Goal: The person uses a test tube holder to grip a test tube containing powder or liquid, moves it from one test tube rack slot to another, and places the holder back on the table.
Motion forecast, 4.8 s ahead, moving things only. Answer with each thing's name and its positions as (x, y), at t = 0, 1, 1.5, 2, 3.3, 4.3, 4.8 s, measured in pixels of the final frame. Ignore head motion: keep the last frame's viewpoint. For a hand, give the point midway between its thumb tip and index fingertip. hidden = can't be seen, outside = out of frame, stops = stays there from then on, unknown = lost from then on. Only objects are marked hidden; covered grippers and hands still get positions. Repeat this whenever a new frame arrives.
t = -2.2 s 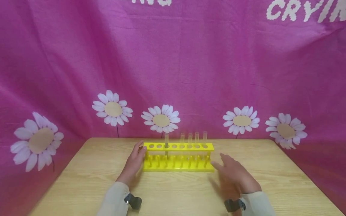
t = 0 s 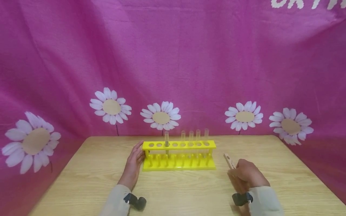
wooden test tube holder: (232, 165) (230, 165) (228, 165) (230, 161) (228, 139) (195, 140) (182, 139)
right hand: (232, 170) (233, 170) (234, 170) (235, 166) (232, 144) (201, 146) (189, 144)

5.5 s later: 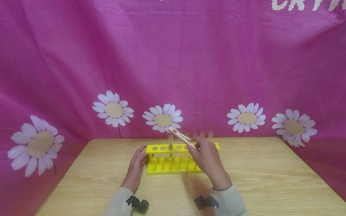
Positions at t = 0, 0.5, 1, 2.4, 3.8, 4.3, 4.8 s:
wooden test tube holder: (183, 138) (180, 139) (180, 140) (180, 149) stops
right hand: (189, 143) (187, 144) (186, 146) (187, 153) stops

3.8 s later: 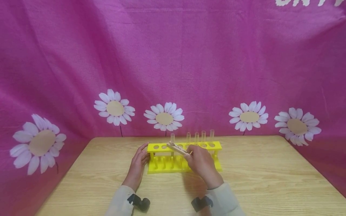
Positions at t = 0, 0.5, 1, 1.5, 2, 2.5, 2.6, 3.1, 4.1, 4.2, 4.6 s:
wooden test tube holder: (181, 150) (181, 150) (181, 147) (180, 145) (181, 143) (180, 141) (180, 141) (181, 138) (178, 136) (177, 136) (174, 138)
glass test tube with dark contents: (172, 146) (173, 146) (174, 143) (173, 140) (173, 137) (172, 135) (172, 135) (173, 132) (171, 130) (170, 131) (167, 133)
right hand: (187, 154) (188, 153) (187, 151) (186, 149) (187, 147) (187, 145) (187, 145) (188, 143) (185, 142) (184, 142) (181, 143)

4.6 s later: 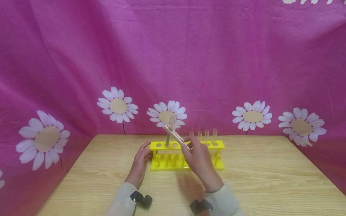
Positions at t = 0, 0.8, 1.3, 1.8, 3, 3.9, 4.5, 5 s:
wooden test tube holder: (177, 136) (175, 140) (175, 142) (175, 144) (175, 148) stops
glass test tube with dark contents: (170, 131) (168, 134) (168, 137) (168, 139) (168, 143) stops
right hand: (184, 142) (182, 145) (182, 147) (181, 148) (180, 151) stops

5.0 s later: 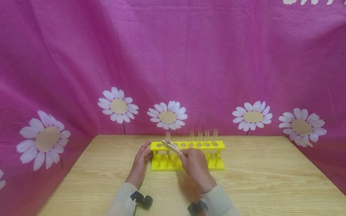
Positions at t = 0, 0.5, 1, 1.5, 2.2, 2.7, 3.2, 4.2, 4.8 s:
wooden test tube holder: (175, 149) (175, 145) (175, 141) (176, 139) (177, 136) (182, 135) (188, 133) (238, 140) (238, 158)
right hand: (180, 152) (180, 150) (181, 147) (182, 146) (183, 144) (187, 143) (194, 139) (243, 143) (243, 159)

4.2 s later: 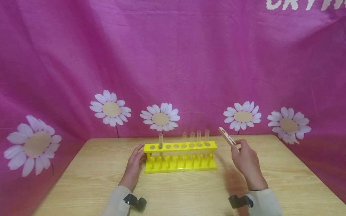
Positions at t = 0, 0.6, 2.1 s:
wooden test tube holder: (229, 139) (230, 157) hidden
right hand: (233, 142) (235, 157) unknown

